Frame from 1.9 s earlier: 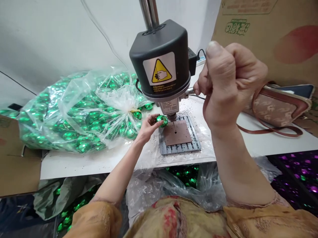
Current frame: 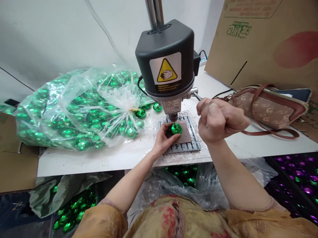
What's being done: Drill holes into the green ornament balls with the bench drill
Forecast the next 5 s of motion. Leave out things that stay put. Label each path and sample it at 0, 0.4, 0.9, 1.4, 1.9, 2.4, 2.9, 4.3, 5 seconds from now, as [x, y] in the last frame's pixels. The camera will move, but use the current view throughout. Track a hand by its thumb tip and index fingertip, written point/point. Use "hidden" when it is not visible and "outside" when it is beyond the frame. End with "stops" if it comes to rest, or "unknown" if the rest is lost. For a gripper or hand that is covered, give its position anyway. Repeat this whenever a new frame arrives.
green ornament ball: [158, 107] [158, 107] [158, 107] [158, 111] [173, 126] [177, 129] [175, 126] [194, 170] hidden
green ornament ball: [141, 114] [141, 114] [141, 114] [141, 114] [141, 114] [141, 114] [141, 114] [141, 114] [157, 112]
metal drill feed lever: [200, 99] [199, 89] [198, 89] [199, 89] [199, 90] [199, 92] [198, 95] [197, 90] [198, 90]
left hand: [180, 135]/[173, 124] [181, 137]/[172, 128] [166, 126]/[167, 124] [163, 107]/[158, 105] [173, 127]/[168, 122] [180, 136]/[174, 125] [180, 135]/[173, 125] [200, 190]/[201, 177] [158, 111]/[155, 108]
right hand: [208, 108]/[221, 125] [209, 36]/[222, 78] [210, 31]/[219, 75] [214, 35]/[222, 77] [214, 36]/[221, 79] [216, 42]/[224, 84] [219, 84]/[228, 113] [216, 42]/[220, 81] [218, 50]/[224, 89]

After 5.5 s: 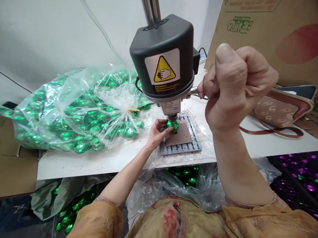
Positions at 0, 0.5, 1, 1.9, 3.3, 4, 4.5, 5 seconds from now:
green ornament ball: [147, 106] [147, 106] [147, 106] [147, 106] [147, 105] [171, 126] [176, 135] [175, 134]
metal drill feed lever: [199, 92] [198, 92] [198, 95] [199, 99] [196, 81] [199, 86] [200, 87] [200, 96]
left hand: [172, 127]/[167, 122] [177, 137]/[172, 125] [178, 137]/[172, 127] [178, 137]/[172, 126] [156, 103]/[153, 100] [173, 128]/[166, 122] [180, 137]/[174, 125] [180, 136]/[173, 124]
right hand: [220, 48]/[228, 91] [223, 48]/[227, 90] [222, 74]/[231, 108] [208, 110]/[220, 127] [210, 15]/[215, 56] [210, 14]/[220, 59] [212, 13]/[220, 66] [223, 74]/[227, 110]

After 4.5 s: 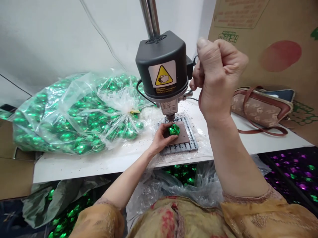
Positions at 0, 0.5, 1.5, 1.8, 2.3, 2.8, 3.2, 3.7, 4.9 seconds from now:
metal drill feed lever: [192, 89] [193, 96] [194, 100] [192, 92] [191, 93] [192, 95] [194, 97] [195, 95] [198, 94]
left hand: [178, 136]/[172, 125] [178, 136]/[172, 125] [178, 136]/[171, 126] [177, 135]/[167, 129] [166, 143]/[167, 139] [141, 130]/[139, 124] [137, 133]/[139, 130] [142, 131]/[142, 134] [155, 117]/[155, 114]
right hand: [199, 36]/[207, 73] [209, 79]/[215, 108] [201, 108]/[212, 124] [201, 51]/[210, 85] [203, 47]/[206, 85] [203, 52]/[206, 89] [202, 57]/[207, 91] [204, 61]/[206, 95] [207, 65]/[209, 98]

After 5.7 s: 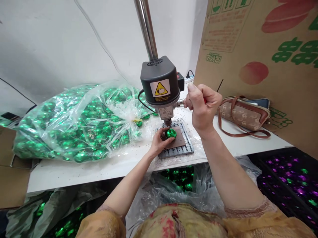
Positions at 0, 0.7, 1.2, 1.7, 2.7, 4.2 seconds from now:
green ornament ball: [146, 116] [146, 116] [146, 116] [146, 116] hidden [170, 131]
left hand: [174, 137]/[169, 129] [175, 138]/[169, 130] [175, 138]/[169, 131] [174, 141]/[167, 135] unknown
right hand: [190, 84]/[197, 106] [192, 99]/[199, 116] [190, 108]/[200, 122] [182, 72]/[195, 96] [188, 76]/[194, 99] [192, 97]/[200, 113]

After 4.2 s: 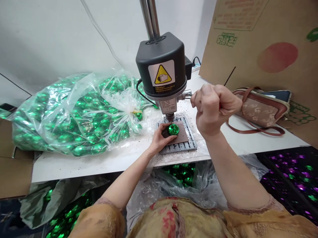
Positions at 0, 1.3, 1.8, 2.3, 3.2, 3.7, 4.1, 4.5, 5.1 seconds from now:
green ornament ball: [173, 130] [190, 171] hidden hidden hidden hidden hidden hidden hidden
green ornament ball: [156, 106] [156, 106] [155, 110] [155, 113] [175, 130] [175, 129] [174, 129] [175, 130] hidden
metal drill feed lever: [193, 97] [191, 93] [189, 92] [191, 92] [193, 94] [193, 97] [193, 99] [193, 96] [190, 94]
left hand: [178, 135]/[172, 125] [194, 186]/[194, 171] unknown
right hand: [205, 86]/[212, 108] [198, 50]/[208, 85] [200, 53]/[207, 87] [203, 57]/[207, 91] [203, 61]/[210, 93] [205, 88]/[212, 110] [203, 99]/[210, 116] [204, 80]/[208, 106] [200, 56]/[208, 86]

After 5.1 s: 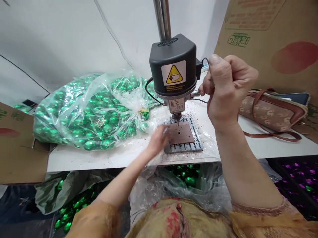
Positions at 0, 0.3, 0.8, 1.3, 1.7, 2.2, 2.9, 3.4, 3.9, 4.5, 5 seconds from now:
green ornament ball: [145, 115] [145, 113] [168, 122] [171, 126] [176, 126] [181, 129] [180, 129] [180, 129] [177, 134] hidden hidden
left hand: [168, 131]/[170, 127] [151, 114]/[148, 113] [165, 120]/[164, 115] [170, 126]/[168, 119] [173, 123]/[172, 121] [182, 134]/[177, 124] [183, 133]/[177, 125] [184, 133]/[177, 125] [184, 138]/[176, 131] [162, 108]/[160, 108] [164, 107]/[160, 105]
right hand: [212, 56]/[218, 86] [213, 56]/[219, 88] [216, 57]/[220, 89] [217, 57]/[219, 89] [215, 59]/[218, 89] [218, 62]/[220, 93] [215, 90]/[221, 111] [211, 103]/[217, 119] [211, 51]/[218, 87] [212, 52]/[217, 86] [214, 57]/[218, 90]

